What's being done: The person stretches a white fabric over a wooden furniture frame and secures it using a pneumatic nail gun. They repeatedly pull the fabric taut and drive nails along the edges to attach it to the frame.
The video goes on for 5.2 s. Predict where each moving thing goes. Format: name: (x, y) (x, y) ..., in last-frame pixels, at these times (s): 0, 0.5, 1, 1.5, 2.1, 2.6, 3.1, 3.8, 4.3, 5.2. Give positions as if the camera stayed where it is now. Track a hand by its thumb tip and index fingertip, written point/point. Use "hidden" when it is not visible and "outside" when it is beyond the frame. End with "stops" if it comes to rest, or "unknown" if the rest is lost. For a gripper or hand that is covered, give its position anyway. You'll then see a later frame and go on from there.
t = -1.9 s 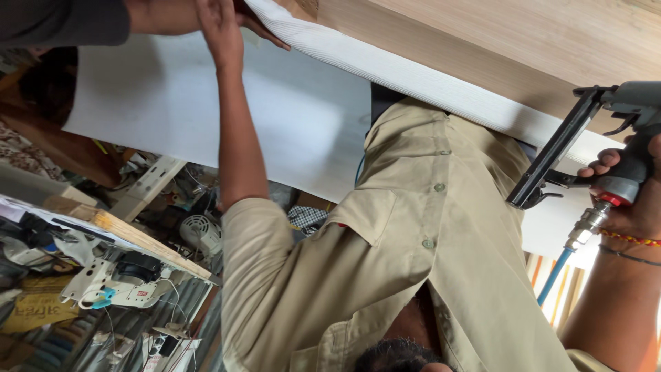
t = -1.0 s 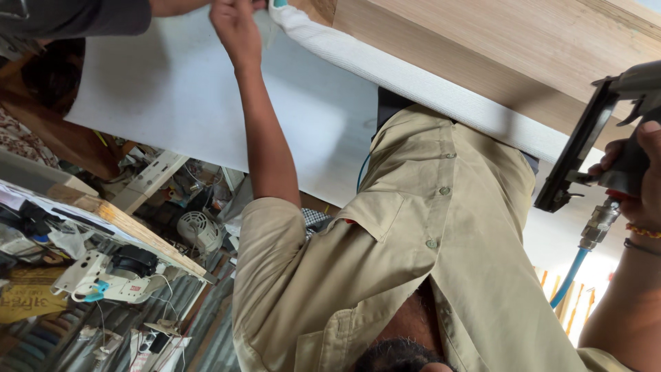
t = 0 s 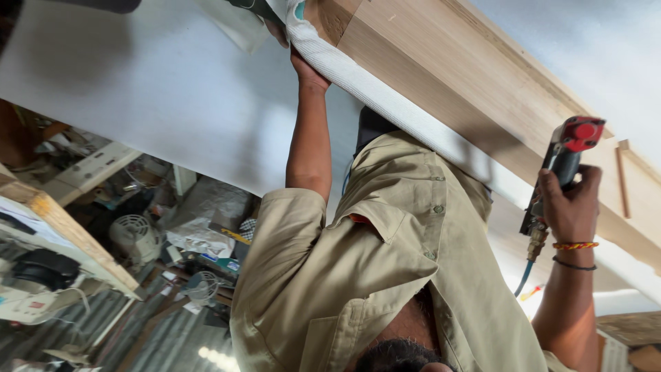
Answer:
pneumatic nail gun: (564, 160) (571, 179) (634, 285) (550, 288) (530, 279) (569, 286) (621, 283) (627, 290) (627, 290) hidden
white upholstery fabric: (413, 121) (442, 129) (464, 149) (453, 82) (446, 67) (482, 70) (523, 144) (620, 257) (593, 254) outside
left hand: (293, 36)/(312, 21) (366, 91)/(391, 79) (417, 105)/(398, 91) (427, 44)/(400, 30) (423, 40)/(406, 23) (410, 45)/(399, 15) (484, 129)/(457, 96) (486, 135)/(463, 118) unknown
right hand: (545, 172)/(571, 174) (548, 197)/(580, 195) (596, 289)/(622, 298) (528, 278)/(545, 288) (510, 275)/(522, 281) (545, 282)/(555, 289) (606, 262)/(621, 275) outside outside outside

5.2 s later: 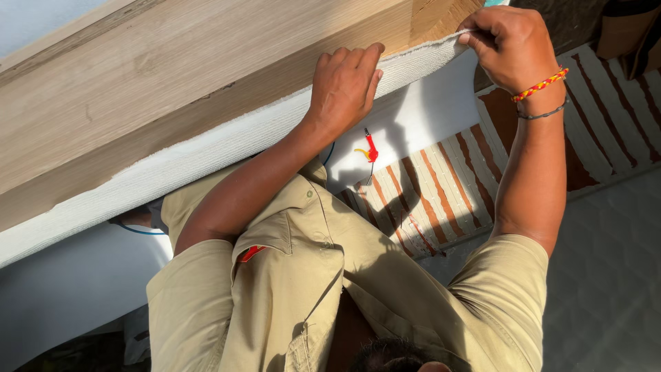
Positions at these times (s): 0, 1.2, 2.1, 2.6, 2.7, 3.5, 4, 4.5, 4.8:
white upholstery fabric: (232, 143) (248, 137) (253, 141) (238, 150) (236, 150) (206, 166) (208, 177) (221, 162) (225, 160)
left hand: (379, 72)/(379, 49) (392, 87)/(378, 75) (394, 65)/(380, 66) (318, 105)/(322, 101) (317, 106)/(319, 102) (291, 117)/(280, 125) (296, 140)/(285, 144) (289, 119)/(288, 122) (292, 111)/(287, 117)
right hand: (464, 39)/(469, 34) (458, 53)/(465, 41) (447, 36)/(450, 32) (450, 35)/(446, 31) (450, 34)/(446, 33) (460, 37)/(455, 35) (457, 36)/(454, 36) stops

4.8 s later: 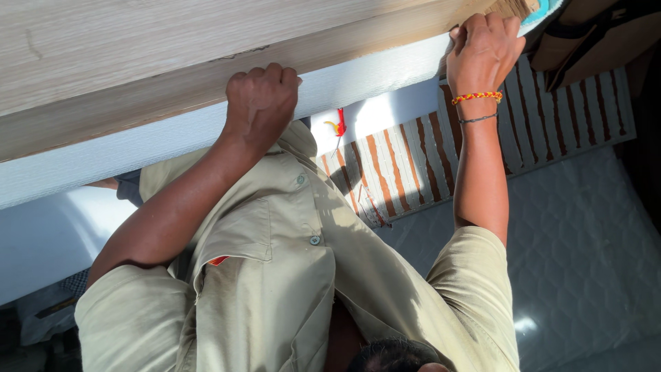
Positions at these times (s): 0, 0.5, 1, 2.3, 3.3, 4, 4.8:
white upholstery fabric: (201, 128) (238, 120) (246, 122) (241, 112) (250, 111) (251, 107) (231, 111)
left hand: (289, 83)/(284, 89) (375, 79)/(369, 80) (370, 88)/(370, 86) (395, 56)/(398, 47) (395, 38)/(397, 42) (410, 77)/(411, 50) (425, 57)/(433, 44)
right hand: (464, 30)/(465, 33) (475, 43)/(478, 54) (482, 56)/(488, 61) (457, 31)/(466, 31) (462, 28)/(467, 31) (453, 27)/(462, 32) (455, 33)/(459, 32)

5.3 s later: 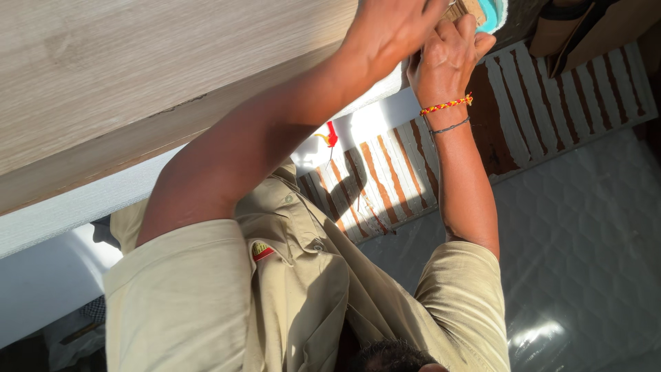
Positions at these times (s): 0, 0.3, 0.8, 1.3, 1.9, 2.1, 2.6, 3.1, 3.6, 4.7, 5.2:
pneumatic nail gun: hidden hidden hidden hidden hidden hidden hidden (343, 131) (447, 107) (421, 69) (427, 61)
white upholstery fabric: (124, 184) (234, 146) (234, 144) (320, 123) (332, 107) (332, 108) (331, 106) (330, 106) (321, 106) (302, 95) (300, 99)
left hand: (413, 53)/(422, 13) (398, 114)/(399, 78) (390, 110)/(400, 68) (362, 74)/(378, 53) (344, 65)/(384, 41) (352, 62)/(392, 39) (349, 57)/(384, 34) (380, 10)/(383, 8) (364, 49)/(395, 30) (356, 29)/(384, 15) (361, 20)/(399, 10)
right hand: (429, 48)/(421, 42) (414, 40)/(426, 47) (417, 40)/(426, 38) (416, 38)/(422, 41) (438, 82)/(443, 87) (337, 97)/(339, 98) (298, 85)/(300, 86) (334, 129)/(337, 129) (437, 134)/(450, 108) (412, 87)/(416, 84) (418, 80)/(422, 77)

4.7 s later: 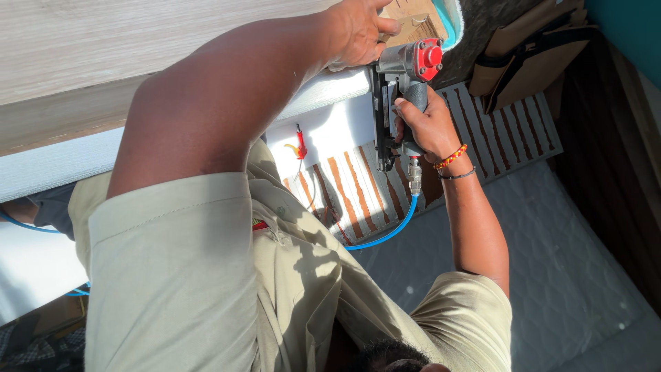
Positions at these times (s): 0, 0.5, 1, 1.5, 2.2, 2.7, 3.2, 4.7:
pneumatic nail gun: (405, 88) (409, 83) (413, 75) (414, 62) stops
white upholstery fabric: (315, 93) (316, 95) (110, 145) stops
left hand: (346, 54)/(370, 45) (350, 47)/(382, 43) (354, 60)/outside (357, 41)/outside (357, 36)/outside (358, 33)/outside (357, 33)/outside (365, 26)/outside
right hand: (397, 102)/(399, 100) (401, 97)/(404, 96) (406, 90)/(410, 90) (407, 77)/(411, 75) (411, 74)/(415, 71) (409, 77)/(413, 74) stops

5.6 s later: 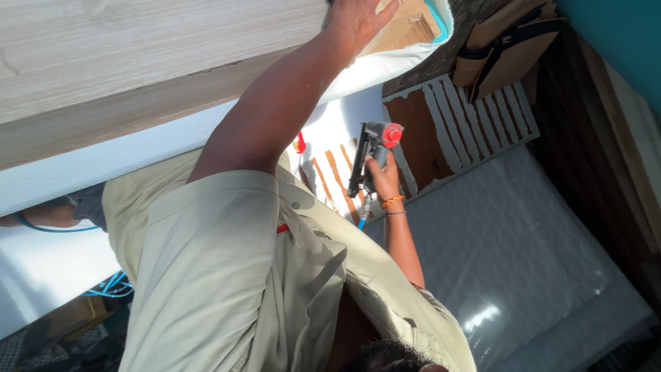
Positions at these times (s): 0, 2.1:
pneumatic nail gun: (375, 150) (294, 98)
left hand: (349, 45)/outside (87, 68)/(68, 65)
right hand: (367, 156)/(371, 149) (308, 57)/(315, 20)

